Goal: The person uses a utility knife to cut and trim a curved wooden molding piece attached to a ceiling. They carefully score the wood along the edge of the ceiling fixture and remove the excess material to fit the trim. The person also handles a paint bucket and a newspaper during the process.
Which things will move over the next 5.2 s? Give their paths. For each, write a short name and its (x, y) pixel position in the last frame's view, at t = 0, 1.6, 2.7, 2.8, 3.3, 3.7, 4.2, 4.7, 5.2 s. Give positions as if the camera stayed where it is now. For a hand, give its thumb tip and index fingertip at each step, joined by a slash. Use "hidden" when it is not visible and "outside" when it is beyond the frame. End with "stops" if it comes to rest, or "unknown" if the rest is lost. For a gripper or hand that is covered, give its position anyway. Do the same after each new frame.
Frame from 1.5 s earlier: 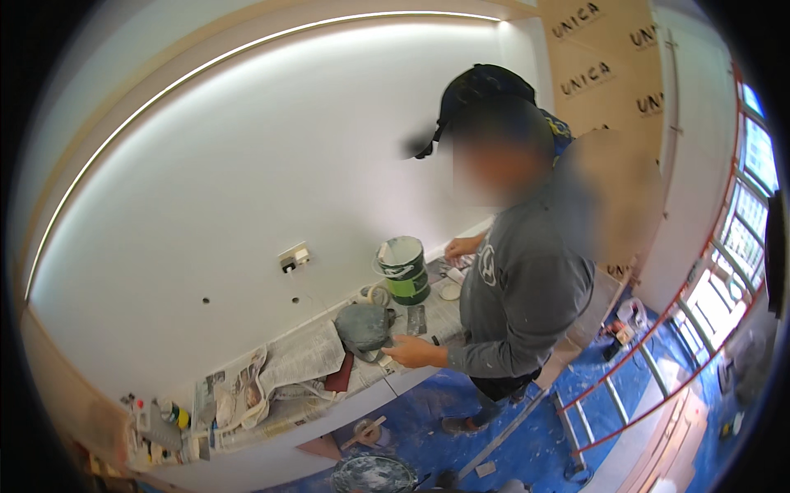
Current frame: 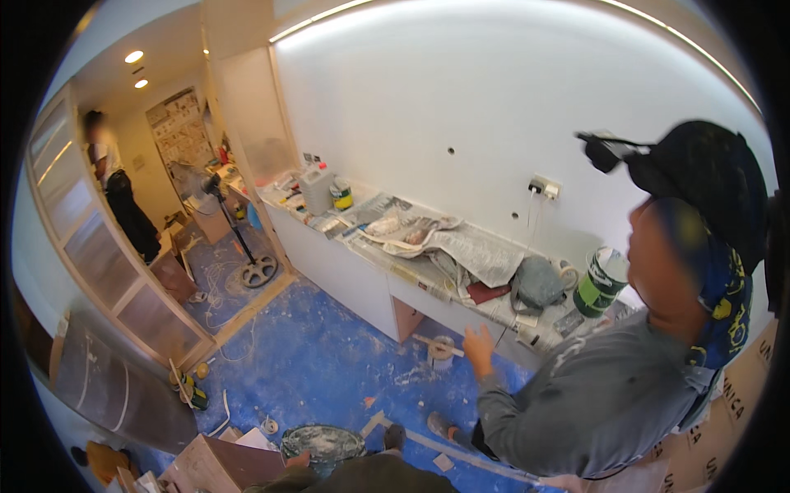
paint-splattered dark green bucket: (323, 447) (423, 446) (460, 418) (462, 415) (465, 407) stops
metal utility knife: hidden outside hidden hidden (414, 397) (465, 389) (444, 279) (469, 263) (468, 266)
left hand: (306, 454)/(300, 464) (412, 454)/(393, 456) (443, 426)/(431, 416) (448, 425)/(441, 415) (396, 325)/(397, 325) (429, 229)/(422, 222) (437, 234)/(449, 221) (435, 245)/(446, 236) (427, 261)/(444, 251)
right hand: (477, 370)/(480, 361) outside (552, 477)/(555, 479) (540, 465)/(544, 467) (415, 402)/(423, 406) (452, 397)/(455, 406) (441, 285)/(446, 283) (468, 268)/(475, 256) (467, 269)/(473, 260)

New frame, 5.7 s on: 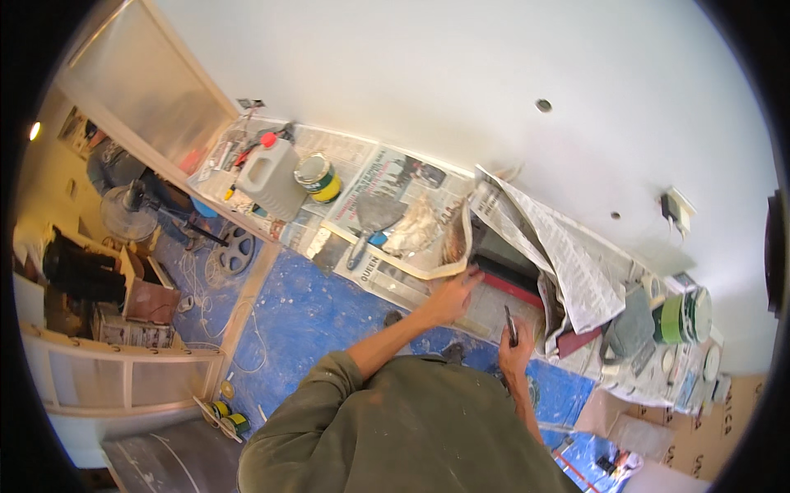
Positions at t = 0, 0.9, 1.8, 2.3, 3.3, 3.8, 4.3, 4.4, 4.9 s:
paint-splattered dark green bucket: (532, 392) (532, 392) (532, 392) (532, 392) (603, 423) (618, 425) (616, 428) (616, 428) hidden
metal utility knife: (511, 328) (435, 336) outside outside outside outside outside (635, 491) hidden
left hand: (466, 296)/(480, 274) (368, 367)/(365, 356) (443, 372)/(449, 365) (455, 392)/(449, 386) (576, 418)/(570, 410) (587, 422)/(583, 418) (568, 430)/(567, 429) (588, 421)/(585, 421) (740, 381)/(742, 376)
right hand: (509, 328)/(511, 318) (441, 342)/(439, 334) outside outside outside outside outside (576, 491)/(577, 490) unknown

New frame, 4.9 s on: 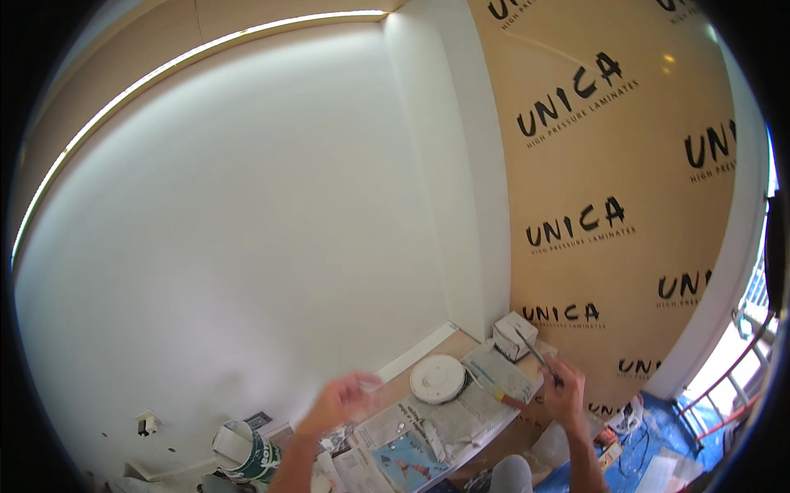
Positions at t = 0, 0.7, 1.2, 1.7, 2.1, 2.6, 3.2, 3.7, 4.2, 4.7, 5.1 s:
metal utility knife: (538, 356) (410, 36) (394, 33) (357, 34) (352, 30) (360, 16) (361, 11) (354, 16) (362, 16) (355, 17) (354, 18)
left hand: (371, 395)/(376, 382) (360, 28)/(349, 22) (388, 32)/(393, 38) (348, 31)/(354, 38) outside outside outside outside outside outside outside
right hand: (548, 371)/(547, 356) (428, 43)/(425, 37) (401, 38)/(403, 39) (361, 26)/(361, 38) (350, 29)/(346, 37) (353, 15)/(345, 13) (351, 8)/(347, 5) (347, 11)/(343, 15) (356, 9)/(355, 17) (352, 10)/(346, 16) (350, 11)/(346, 14)

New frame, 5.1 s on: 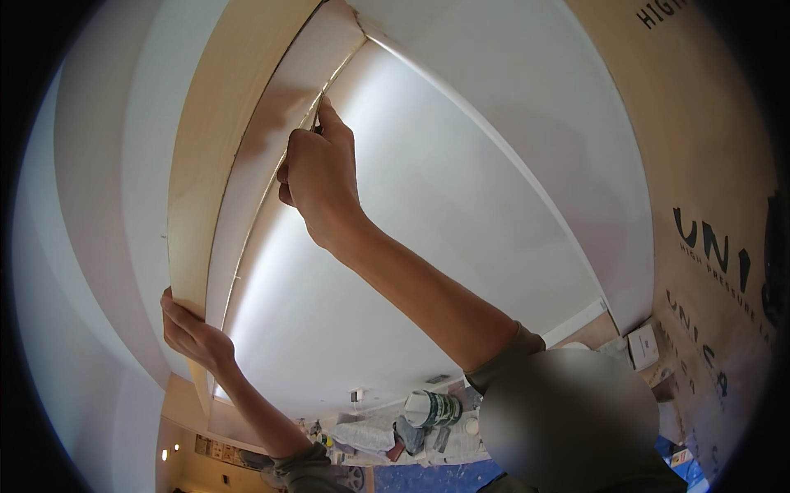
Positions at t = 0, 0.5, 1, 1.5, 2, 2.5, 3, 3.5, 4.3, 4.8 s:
metal utility knife: (317, 117) (322, 109) (318, 108) (330, 95) (325, 97) (334, 90) (332, 80) (337, 83) (335, 89) (335, 78)
right hand: (299, 147)/(304, 102) (304, 145)/(302, 105) (300, 142)/(304, 98) (313, 131)/(331, 90) (306, 129)/(321, 86) (313, 125)/(331, 82) (311, 117)/(329, 79) (320, 121)/(338, 80) (315, 121)/(331, 80) (315, 111)/(332, 73)

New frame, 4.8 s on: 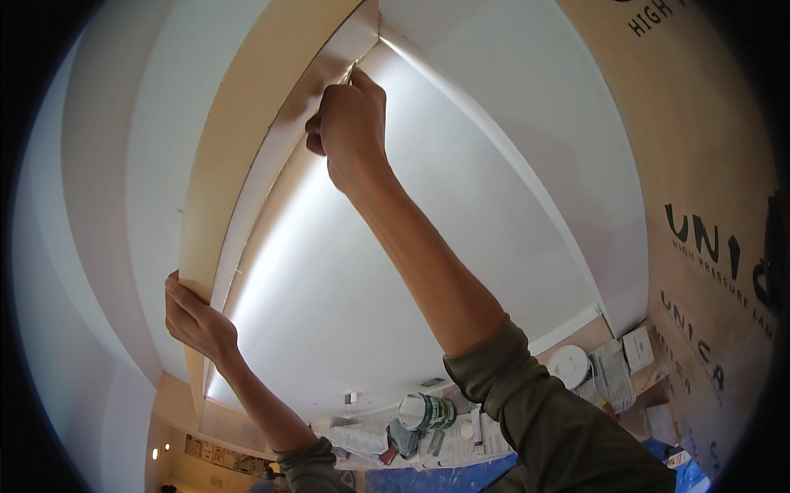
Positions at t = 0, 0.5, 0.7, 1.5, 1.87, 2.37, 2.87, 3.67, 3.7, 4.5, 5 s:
metal utility knife: (349, 78) (353, 71) (351, 79) (355, 70) (356, 69) (357, 76) (367, 58) (356, 76) (356, 76) (351, 74) (365, 79)
right hand: (330, 107)/(345, 73) (333, 102)/(352, 71) (331, 106)/(350, 76) (332, 99)/(347, 68) (334, 99)/(341, 67) (335, 100)/(336, 71) (345, 89)/(361, 59) (339, 105)/(350, 69) (339, 105)/(353, 69) (332, 102)/(351, 67) (345, 114)/(347, 65)

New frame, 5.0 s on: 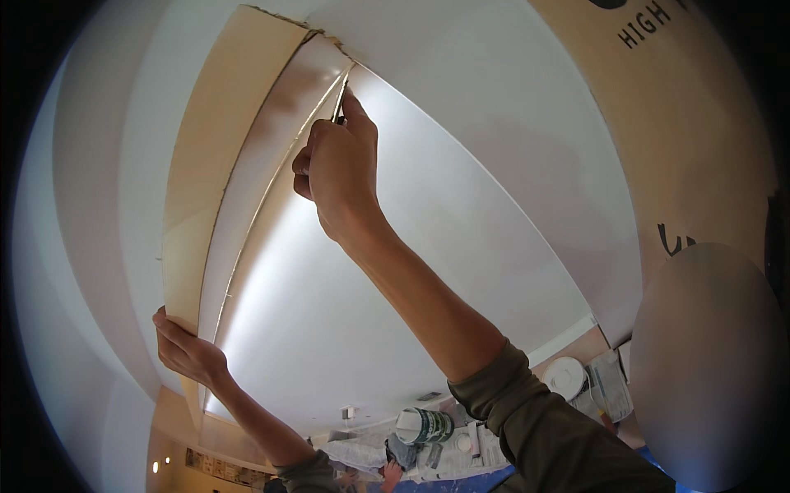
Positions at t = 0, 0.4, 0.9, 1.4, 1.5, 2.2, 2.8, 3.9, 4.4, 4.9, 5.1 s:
metal utility knife: (339, 106) (340, 92) (341, 86) (344, 100) (341, 101) (340, 90) (342, 85) (347, 88) (344, 86) (344, 82) (341, 75)
right hand: (319, 146)/(323, 91) (322, 127)/(332, 87) (321, 120)/(337, 81) (329, 142)/(344, 95) (327, 143)/(343, 97) (324, 130)/(332, 83) (326, 121)/(336, 79) (336, 130)/(345, 84) (328, 121)/(341, 81) (338, 117)/(347, 104) (336, 109)/(350, 98)

